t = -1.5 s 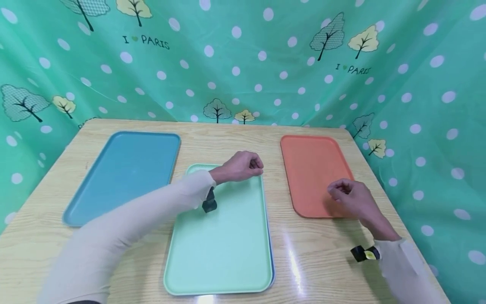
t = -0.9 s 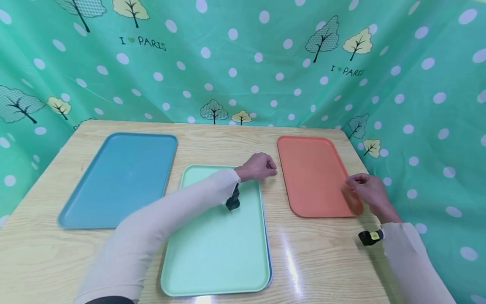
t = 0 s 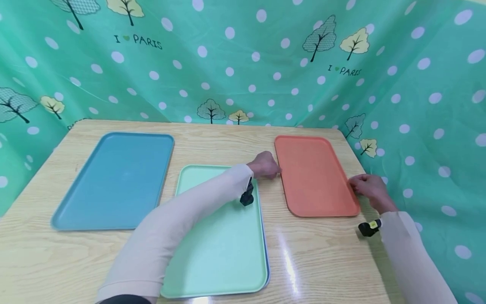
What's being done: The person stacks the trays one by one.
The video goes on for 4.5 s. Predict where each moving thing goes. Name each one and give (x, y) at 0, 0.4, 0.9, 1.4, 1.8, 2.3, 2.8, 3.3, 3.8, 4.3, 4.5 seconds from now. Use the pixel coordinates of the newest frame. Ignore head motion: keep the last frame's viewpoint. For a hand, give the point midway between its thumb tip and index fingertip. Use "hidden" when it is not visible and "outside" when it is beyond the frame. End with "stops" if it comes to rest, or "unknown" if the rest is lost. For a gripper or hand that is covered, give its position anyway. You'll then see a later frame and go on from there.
salmon-orange plastic tray: (314, 175) (315, 174) (314, 174) (314, 174) (315, 176) (307, 177) (292, 177) (278, 179) (263, 183) (247, 189) (241, 191)
left hand: (276, 173) (279, 172) (278, 173) (277, 172) (276, 174) (266, 175) (250, 173) (234, 176) (216, 182) (199, 187) (192, 189)
right hand: (349, 181) (348, 181) (347, 182) (347, 184) (348, 185) (343, 182) (328, 184) (317, 186) (304, 190) (290, 196) (285, 200)

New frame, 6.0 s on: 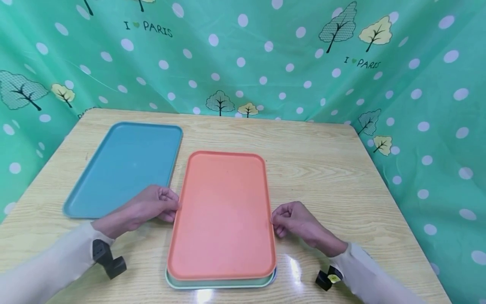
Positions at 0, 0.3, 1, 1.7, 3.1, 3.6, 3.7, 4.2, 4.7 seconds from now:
left hand: (176, 208) (174, 209) (174, 212) (157, 204) (109, 165) (97, 161) (94, 160) (84, 162) (84, 164)
right hand: (268, 224) (267, 226) (268, 227) (268, 199) (190, 147) (183, 143) (182, 142) (180, 145) (176, 147)

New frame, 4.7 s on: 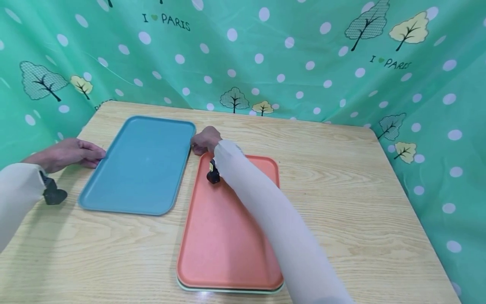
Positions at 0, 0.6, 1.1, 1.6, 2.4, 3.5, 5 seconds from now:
teal-blue plastic tray: (142, 163) (142, 163) (142, 165) (137, 165) (148, 167) (194, 187) (233, 205)
left hand: (99, 157) (99, 156) (98, 157) (93, 161) (99, 164) (142, 181) (184, 199)
right hand: (188, 145) (187, 146) (187, 146) (185, 143) (195, 140) (241, 157) (275, 175)

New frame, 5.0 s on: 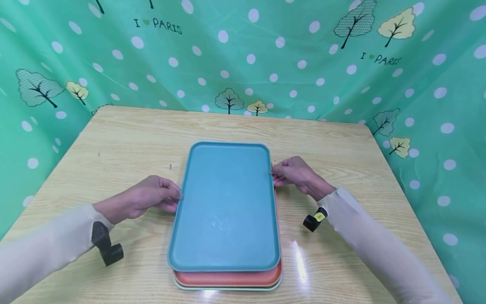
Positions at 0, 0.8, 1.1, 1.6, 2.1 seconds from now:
teal-blue plastic tray: (227, 204) (231, 209) (231, 211) (232, 213) (232, 215)
left hand: (178, 199) (183, 203) (183, 204) (183, 207) (183, 209)
right hand: (269, 173) (273, 178) (273, 180) (274, 183) (274, 185)

